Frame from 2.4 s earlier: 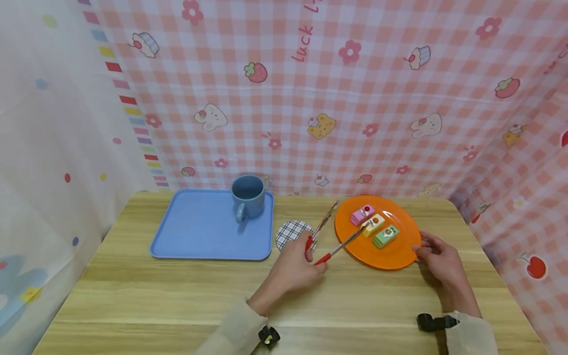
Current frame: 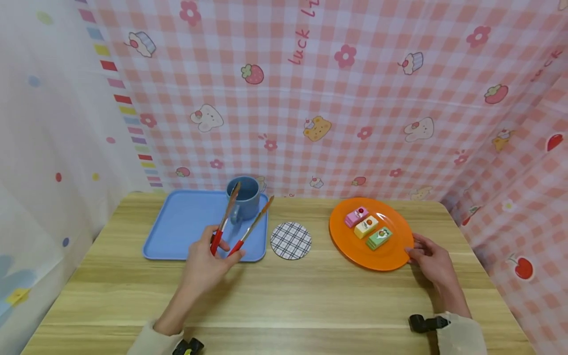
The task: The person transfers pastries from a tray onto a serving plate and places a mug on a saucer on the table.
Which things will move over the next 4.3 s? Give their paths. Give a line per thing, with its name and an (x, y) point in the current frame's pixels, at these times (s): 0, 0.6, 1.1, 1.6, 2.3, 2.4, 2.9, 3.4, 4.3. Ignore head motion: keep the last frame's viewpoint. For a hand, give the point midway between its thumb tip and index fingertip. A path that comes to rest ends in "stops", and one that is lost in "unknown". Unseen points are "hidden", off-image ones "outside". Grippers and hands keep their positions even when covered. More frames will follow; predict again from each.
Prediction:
metal tongs with red handles: (220, 228) (197, 235) (175, 243) (161, 251) (159, 260) (159, 260) (160, 262) (160, 266) (155, 269)
left hand: (237, 239) (212, 245) (193, 248) (180, 256) (176, 265) (176, 266) (177, 269) (176, 273) (164, 257)

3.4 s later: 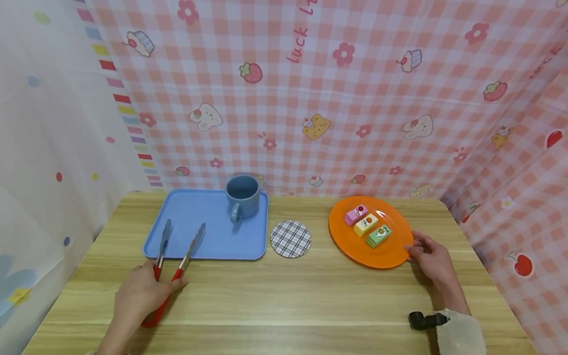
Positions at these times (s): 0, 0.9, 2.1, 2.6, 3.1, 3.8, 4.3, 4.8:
left hand: (177, 271) (165, 256) (185, 229) (200, 221) (212, 216) (222, 212) (230, 209) (237, 206)
right hand: (401, 235) (401, 235) (391, 223) (373, 221) (353, 227) (330, 233) (314, 236) unknown

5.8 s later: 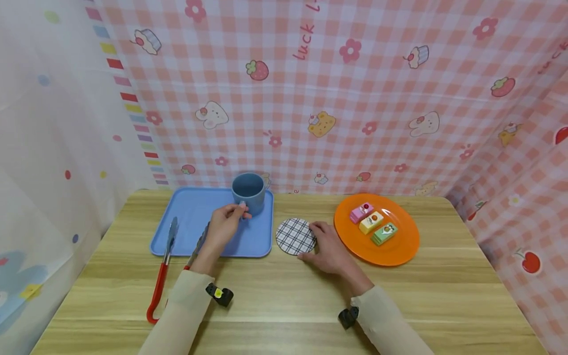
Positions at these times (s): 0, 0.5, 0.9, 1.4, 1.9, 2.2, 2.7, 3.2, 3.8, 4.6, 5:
blue mug: (248, 194) (249, 195) (250, 195) (254, 198) (258, 200) (259, 201) (268, 203) (277, 205) (288, 209) (296, 218) (295, 218)
left hand: (247, 205) (246, 206) (244, 207) (246, 209) (248, 212) (248, 215) (256, 218) (264, 219) (276, 222) (282, 230) (283, 233)

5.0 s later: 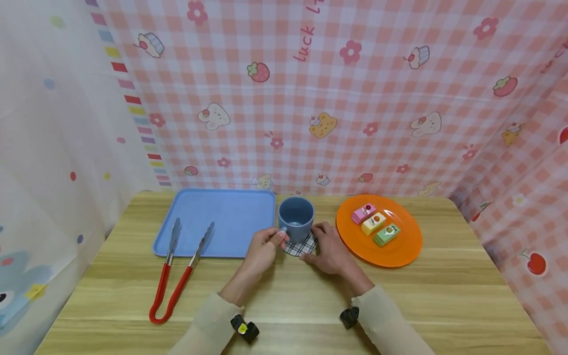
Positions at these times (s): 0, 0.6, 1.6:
left hand: (285, 233) (281, 229) (238, 217)
right hand: (303, 238) (305, 238) (333, 225)

